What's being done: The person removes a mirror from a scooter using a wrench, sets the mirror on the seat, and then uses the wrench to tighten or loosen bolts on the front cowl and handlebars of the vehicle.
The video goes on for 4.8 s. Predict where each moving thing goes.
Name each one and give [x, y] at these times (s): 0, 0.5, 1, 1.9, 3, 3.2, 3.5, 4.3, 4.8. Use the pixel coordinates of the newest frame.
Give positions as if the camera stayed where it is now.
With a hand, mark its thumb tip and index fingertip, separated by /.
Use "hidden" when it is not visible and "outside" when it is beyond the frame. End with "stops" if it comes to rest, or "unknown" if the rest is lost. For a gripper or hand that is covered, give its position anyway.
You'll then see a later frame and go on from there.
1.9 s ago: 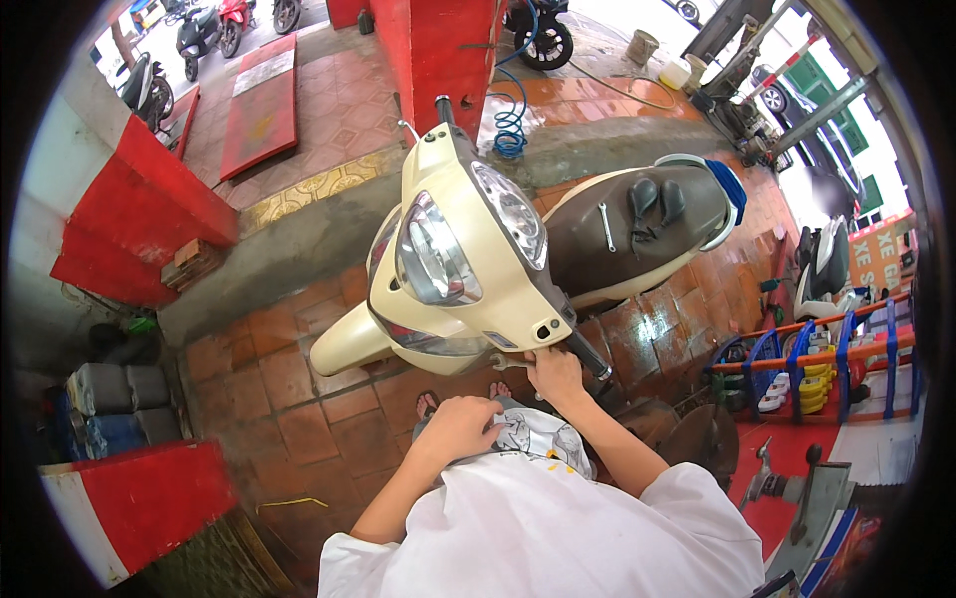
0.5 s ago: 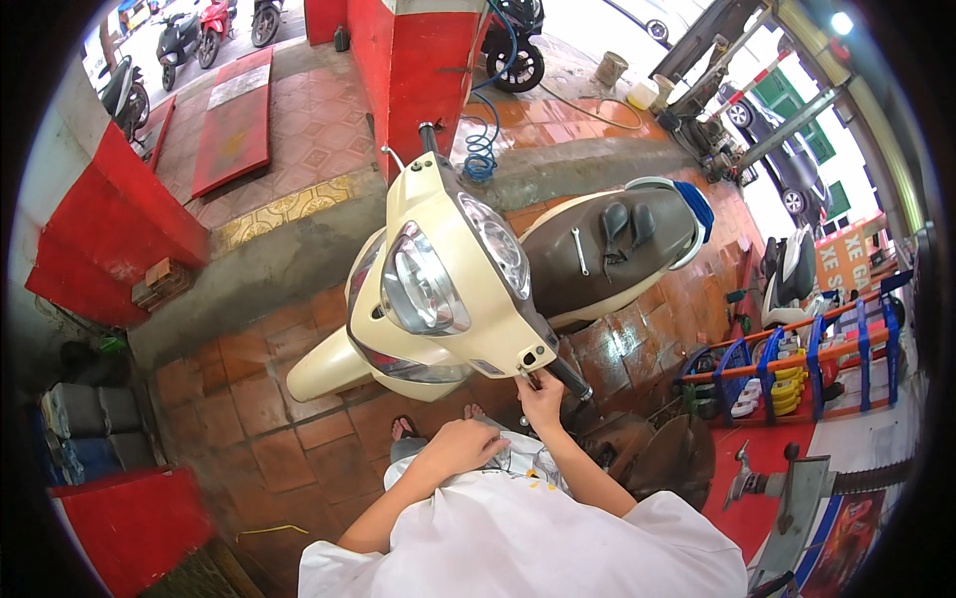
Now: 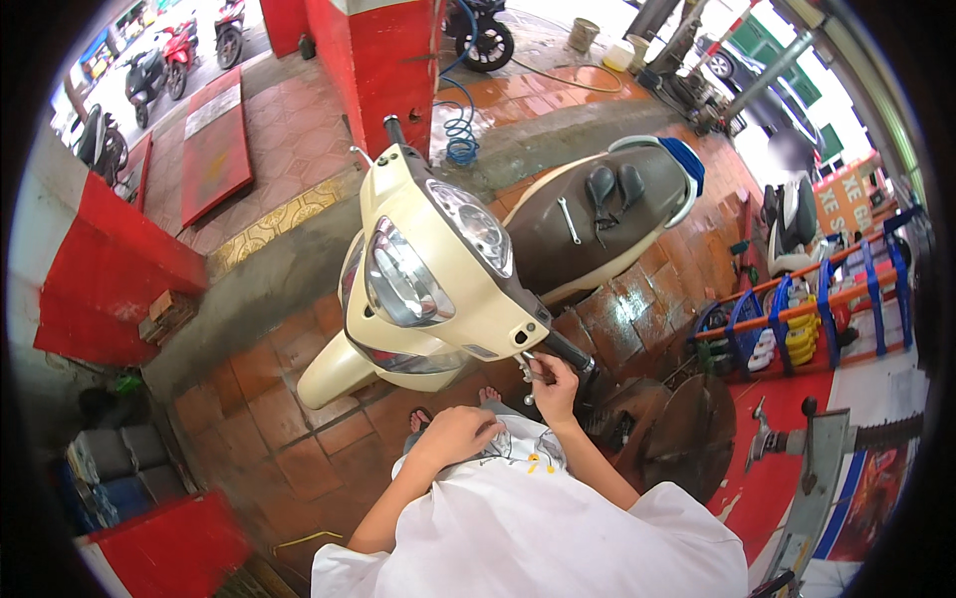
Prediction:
large silver combination wrench: [529, 380] [571, 389] [565, 369] [597, 245] [586, 233] [529, 212] [399, 195] [378, 203] [336, 213]
small silver mirror adapter bolt: [530, 356] [529, 388] [487, 353] [575, 241] [583, 215] stops
cream scooter handlebar with headlight cowl: [438, 262] [438, 262] [438, 262] [428, 247] [427, 257] [427, 257] [427, 257] [426, 273] [416, 283]
left hand: [501, 427]/[491, 426] [529, 400]/[532, 380] [482, 349]/[491, 337] [543, 282]/[543, 274] [481, 278]/[479, 278] [392, 229]/[393, 227] [386, 202]/[409, 207] [373, 180]/[372, 203] [363, 203]/[354, 201]
right hand: [534, 366]/[538, 357] [543, 391]/[537, 384] [547, 380]/[542, 382] [581, 249]/[581, 250] [580, 226]/[572, 239] [538, 210]/[531, 218] [410, 215]/[411, 193] [397, 142]/[416, 137] [379, 161]/[389, 160]

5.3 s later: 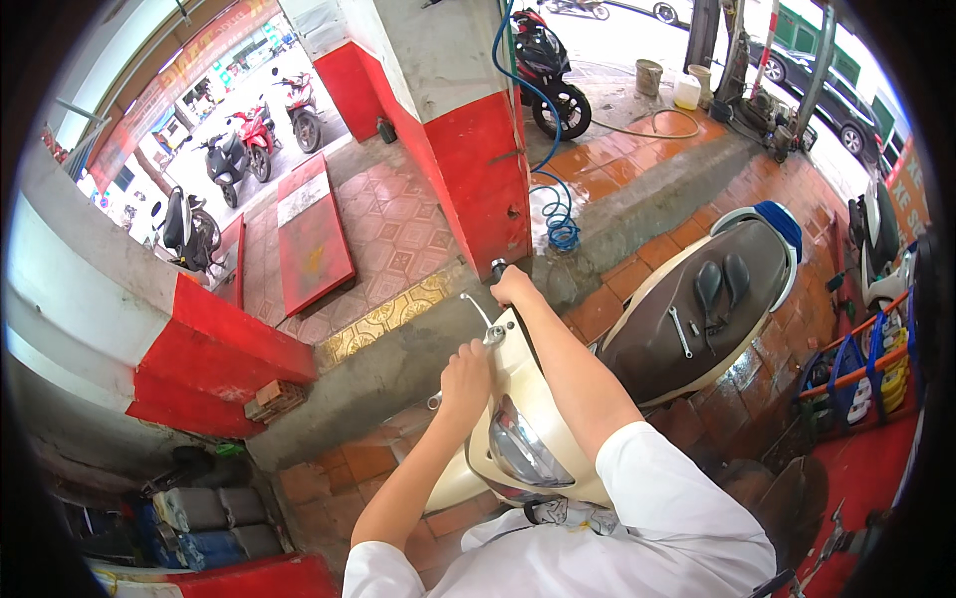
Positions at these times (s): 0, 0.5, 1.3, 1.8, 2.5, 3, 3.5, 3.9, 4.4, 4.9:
large silver combination wrench: [465, 369] [463, 362] [466, 357] [470, 352] [474, 358] [484, 363] [457, 326] [473, 328] [483, 319] [471, 320]
left hand: [477, 365]/[475, 357] [477, 354]/[475, 345] [453, 375]/[451, 376] [457, 368]/[455, 368] [478, 361]/[470, 378] [487, 365]/[477, 383] [483, 346]/[472, 333] [494, 333]/[487, 326] [502, 331]/[496, 326] [481, 325]/[481, 318]
right hand: [495, 298]/[504, 284] [493, 300]/[502, 286] [489, 296]/[502, 279] [496, 293]/[511, 274] [484, 289]/[489, 293] [482, 290]/[484, 293] [489, 289]/[491, 296] stops

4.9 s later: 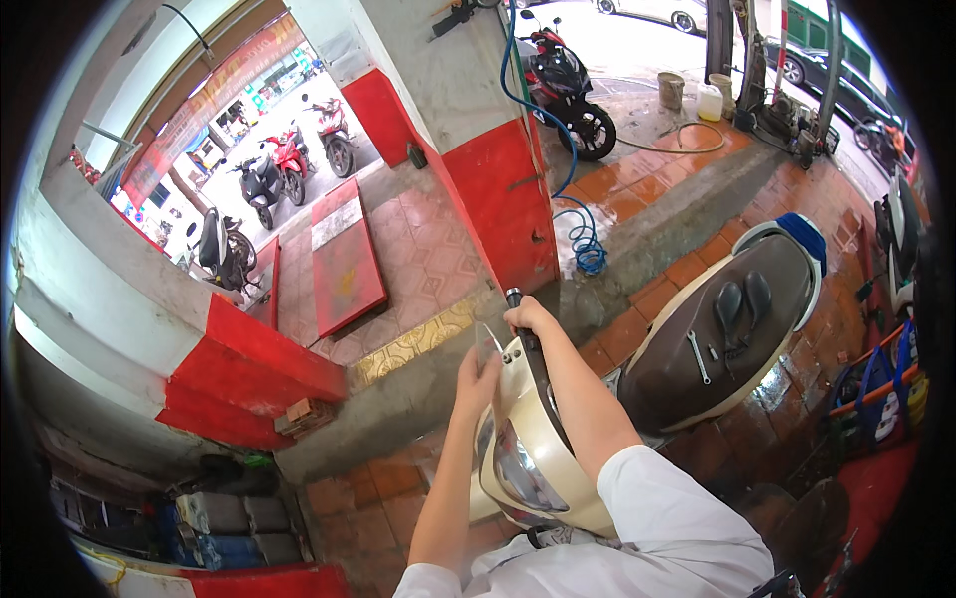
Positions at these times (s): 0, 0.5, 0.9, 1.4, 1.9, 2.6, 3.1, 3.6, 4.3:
large silver combination wrench: [481, 348] [442, 308] [537, 335] [540, 353] [525, 311] [543, 371] [563, 326] [544, 311] [455, 355]
left hand: [490, 353]/[491, 346] [460, 314]/[465, 302] [511, 359]/[511, 341] [502, 362]/[504, 342] [519, 366]/[507, 346] [463, 384]/[461, 379] [509, 368]/[502, 349] [512, 369]/[506, 349] [454, 388]/[449, 378]
right hand: [505, 317]/[511, 325] [473, 314]/[477, 316] [554, 334]/[567, 350] [554, 352]/[566, 359] [513, 285]/[522, 261] [534, 387]/[542, 393] [586, 276]/[588, 288] [552, 263]/[551, 271] [444, 367]/[462, 358]

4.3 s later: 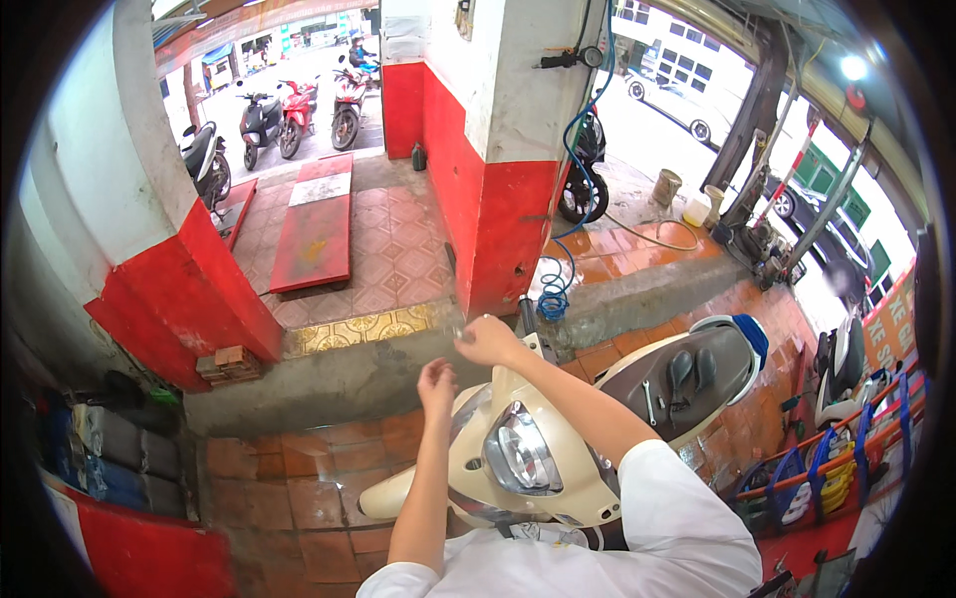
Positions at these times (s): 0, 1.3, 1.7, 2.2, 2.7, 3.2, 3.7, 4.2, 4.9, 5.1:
large silver combination wrench: [469, 336] [551, 308] [557, 301] [545, 291] [542, 291] stops
left hand: [448, 369]/[444, 360] [522, 352]/[525, 344] [523, 353]/[523, 344] [522, 351]/[521, 336] [519, 349]/[520, 337] [523, 351]/[526, 339] [519, 352]/[523, 342] [522, 347]/[516, 342] [516, 352]/[525, 341] [524, 347]/[521, 339]
right hand: [457, 344]/[472, 341] [548, 278]/[553, 285] [553, 276]/[548, 281] [542, 272]/[536, 282] [539, 272]/[533, 282] [536, 273]/[531, 284] [536, 273]/[530, 285] [537, 272]/[531, 289] [532, 275]/[525, 279] [535, 273]/[528, 287]

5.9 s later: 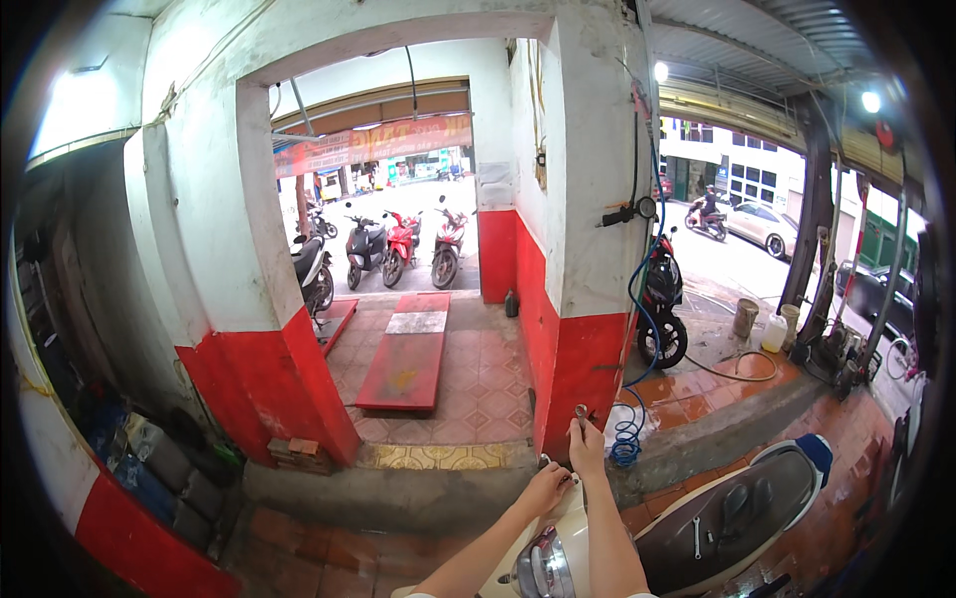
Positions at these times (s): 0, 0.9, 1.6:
large silver combination wrench: [583, 432] [584, 431] [538, 448]
left hand: [572, 483]/[571, 476] [574, 482]/[566, 477] [523, 446]/[529, 447]
right hand: [576, 420]/[571, 435] [578, 419]/[572, 434] [535, 466]/[537, 446]

